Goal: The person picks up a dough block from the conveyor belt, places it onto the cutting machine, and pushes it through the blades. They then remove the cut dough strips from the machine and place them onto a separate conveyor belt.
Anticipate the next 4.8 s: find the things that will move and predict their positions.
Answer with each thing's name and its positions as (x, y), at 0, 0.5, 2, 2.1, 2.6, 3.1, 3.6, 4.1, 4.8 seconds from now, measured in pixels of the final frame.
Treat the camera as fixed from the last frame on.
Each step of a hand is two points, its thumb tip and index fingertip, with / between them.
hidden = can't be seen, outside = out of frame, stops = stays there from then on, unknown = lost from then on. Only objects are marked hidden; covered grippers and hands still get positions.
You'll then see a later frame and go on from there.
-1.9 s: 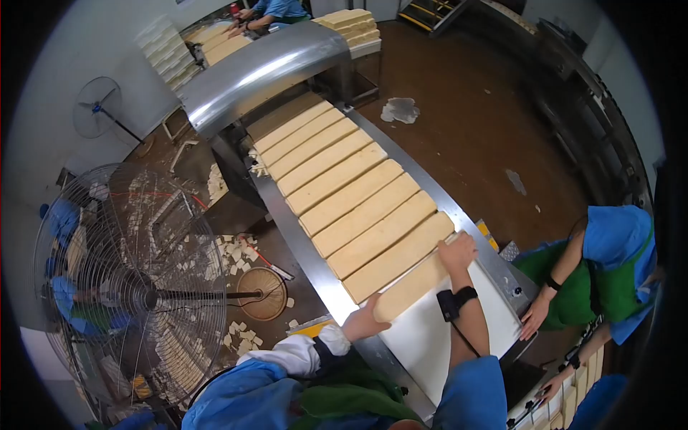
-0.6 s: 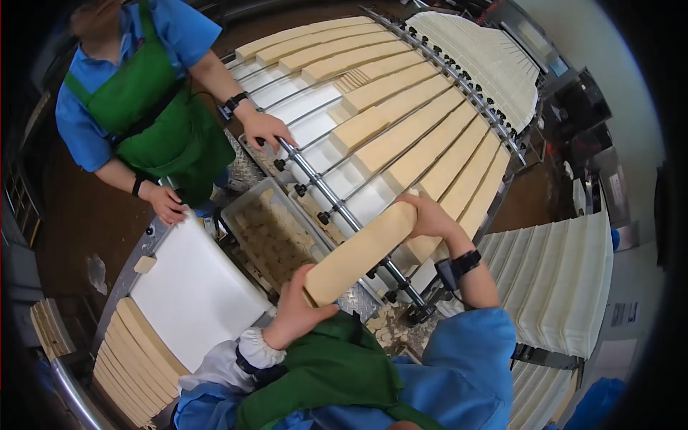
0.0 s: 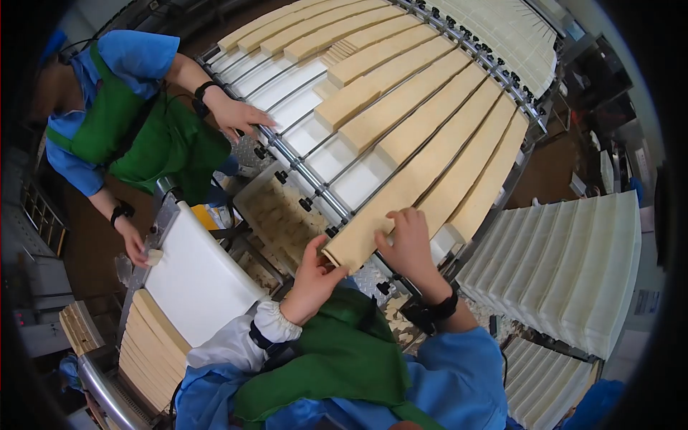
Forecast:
long pale dough block: (376, 220) (392, 203) (416, 178) stops
long pale dough block: (154, 340) (154, 340) (154, 340) (154, 340) (168, 325) (171, 326) (182, 318) (194, 314) (402, 294)
left hand: (346, 268)/(327, 236) (330, 268)/(318, 241) (219, 298)/(197, 288) (213, 309)/(194, 304) (203, 358)/(187, 361) (197, 360)/(185, 358) (200, 351)/(184, 343) (206, 336)/(191, 326) (375, 347)/(370, 309)
right hand: (384, 234)/(391, 217) (343, 259)/(367, 214) (253, 239)/(241, 214) (227, 263)/(209, 247) (159, 313)/(145, 300) (150, 312)/(139, 297) (162, 280)/(160, 258) (208, 289)/(197, 276) (449, 271)/(440, 240)

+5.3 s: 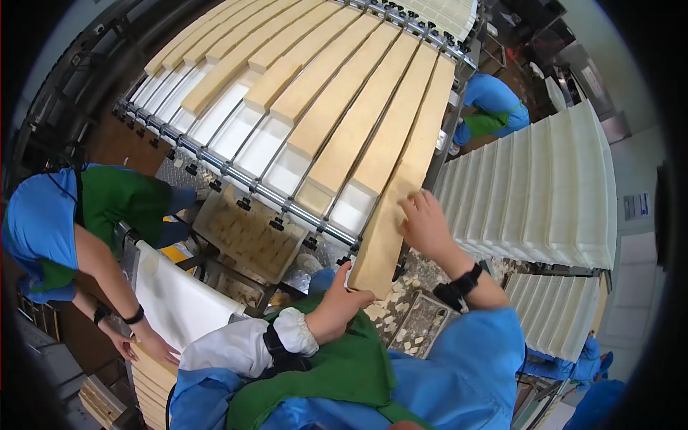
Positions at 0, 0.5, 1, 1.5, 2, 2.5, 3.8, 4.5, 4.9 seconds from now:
long pale dough block: (385, 234) (394, 216) (413, 149) stops
long pale dough block: (171, 382) (171, 382) (171, 382) (171, 382) (171, 382) (171, 382) (179, 357) (199, 331) (197, 227)
short dough chunk: hidden (372, 262) (367, 249) (258, 142) (261, 137) hidden hidden hidden hidden
small dough end slice: hidden hidden (357, 289) (243, 192) (203, 252) hidden hidden hidden hidden
left hand: (375, 295)/(351, 265) (361, 293)/(342, 272) (354, 295)/(344, 261) (244, 198)/(221, 178) (204, 274)/(179, 269) (206, 340)/(193, 344) (202, 387)/(195, 385) (203, 365)/(185, 361) (185, 279)/(158, 266)
right hand: (405, 222)/(401, 202) (383, 264)/(391, 236) (371, 279)/(371, 211) (255, 162)/(261, 107) (255, 154)/(266, 112) (205, 195)/(195, 156) (144, 348)/(131, 334) (194, 312)/(180, 304) (211, 193)/(194, 173)

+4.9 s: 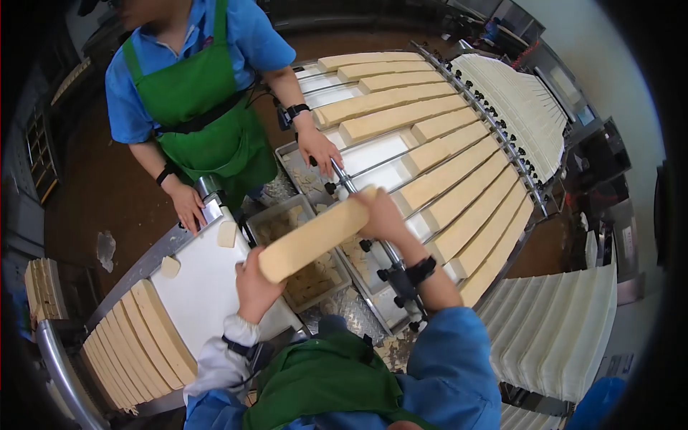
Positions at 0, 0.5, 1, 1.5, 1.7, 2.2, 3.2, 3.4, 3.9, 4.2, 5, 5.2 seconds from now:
long pale dough block: (315, 239) (369, 184) (383, 176) (403, 171) stops
long pale dough block: (149, 341) (149, 341) (149, 341) (149, 341) (149, 341) (149, 341) (169, 331) (176, 333) (183, 332) (218, 324) (375, 301) (424, 311)
short dough chunk: hidden hidden (347, 191) (405, 211) (418, 226) (419, 222) hidden hidden hidden hidden hidden hidden
small dough end slice: hidden hidden (318, 204) (361, 232) hidden hidden hidden hidden hidden hidden hidden hidden
left hand: (284, 277)/(264, 251) (353, 205)/(330, 170) (322, 206)/(308, 189) (351, 237)/(330, 205) (329, 262)/(308, 238) (325, 274)/(311, 255) (203, 372)/(177, 368) (203, 371)/(186, 366) (198, 370)/(180, 358) (208, 360)/(189, 343) (337, 346)/(329, 310) (399, 357)/(391, 327)
right hand: (355, 222)/(350, 197) (385, 172)/(397, 154) (356, 194)/(369, 177) (397, 227)/(421, 184) (412, 239)/(433, 204) (406, 231)/(434, 209) (150, 312)/(138, 290) (152, 309)/(142, 285) (163, 291)/(158, 268) (224, 294)/(233, 261) (419, 290)/(418, 264) (458, 294)/(449, 271)

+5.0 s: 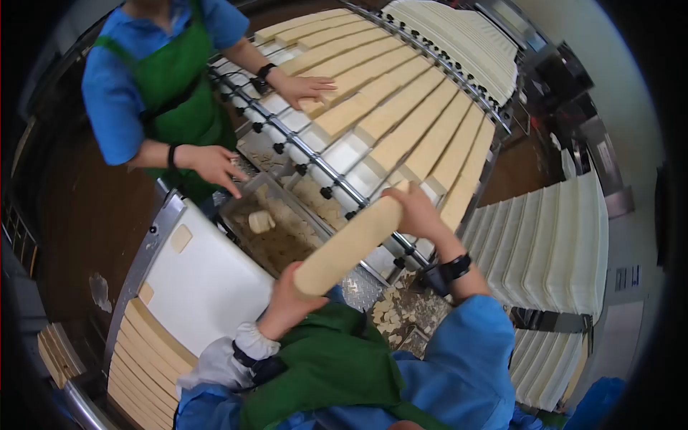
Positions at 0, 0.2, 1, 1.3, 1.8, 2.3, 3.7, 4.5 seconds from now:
long pale dough block: (348, 245) (405, 245) (423, 217) (428, 211) (438, 195) stops
long pale dough block: (148, 357) (148, 357) (148, 357) (148, 357) (148, 357) (148, 357) (148, 357) (179, 343)
short dough chunk: hidden hidden (404, 247) (408, 241) (446, 235) (441, 236) hidden hidden
small dough end slice: hidden hidden hidden (375, 269) (379, 263) (347, 231) hidden hidden
left hand: (322, 301)/(304, 266) (389, 297)/(374, 269) (396, 261)/(376, 249) (391, 265)/(373, 243) (386, 264)/(378, 228) (318, 253)/(303, 227) (246, 304)/(232, 294) (221, 362)/(205, 367)
right hand: (391, 223)/(382, 196) (436, 221)/(419, 200) (419, 241)/(427, 230) (403, 254)/(417, 214) (442, 253)/(454, 215) (428, 253)/(444, 220) (285, 254)/(270, 232) (151, 319)/(135, 303)

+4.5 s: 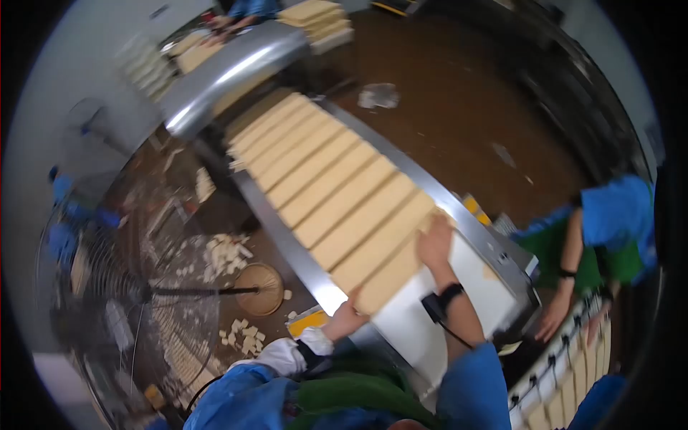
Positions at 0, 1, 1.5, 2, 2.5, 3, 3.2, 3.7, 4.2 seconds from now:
long pale dough block: (396, 269) (433, 328) (501, 403) (518, 423) (517, 420) outside stops
short dough chunk: hidden hidden hidden hidden (513, 413) outside outside outside hidden
small dough end slice: hidden hidden hidden hidden (507, 397) outside (499, 413) hidden hidden
left hand: (369, 314)/(359, 285) (387, 326)/(404, 300) (471, 391)/(493, 372) (514, 426)/(536, 405) (506, 401)/(519, 387) outside/(522, 420) (496, 413)/(513, 400) (490, 411)/(508, 398) (409, 345)/(410, 325)
right hand: (421, 233)/(438, 214) (445, 350)/(473, 326) (503, 418)/(522, 409) (522, 426)/outside (510, 421)/(519, 424) outside outside (492, 429)/outside (479, 382)/(495, 371)

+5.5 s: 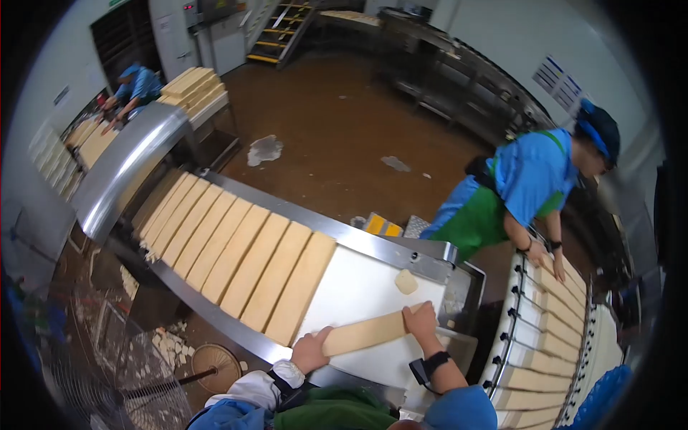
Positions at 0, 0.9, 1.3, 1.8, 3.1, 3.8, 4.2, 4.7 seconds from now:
long pale dough block: (368, 332) (495, 421) (496, 424) (507, 424) (512, 428) stops
left hand: (329, 359)/(331, 328) outside/(472, 408) outside/(486, 416) outside/(490, 413) (469, 394)/(477, 375) (458, 398)/(466, 384) (445, 391)/(453, 379) (431, 390)/(439, 379)
right hand: (401, 310)/(424, 305) (496, 428)/(510, 414) (508, 409)/(510, 412) (515, 415)/(521, 421) outside outside outside outside

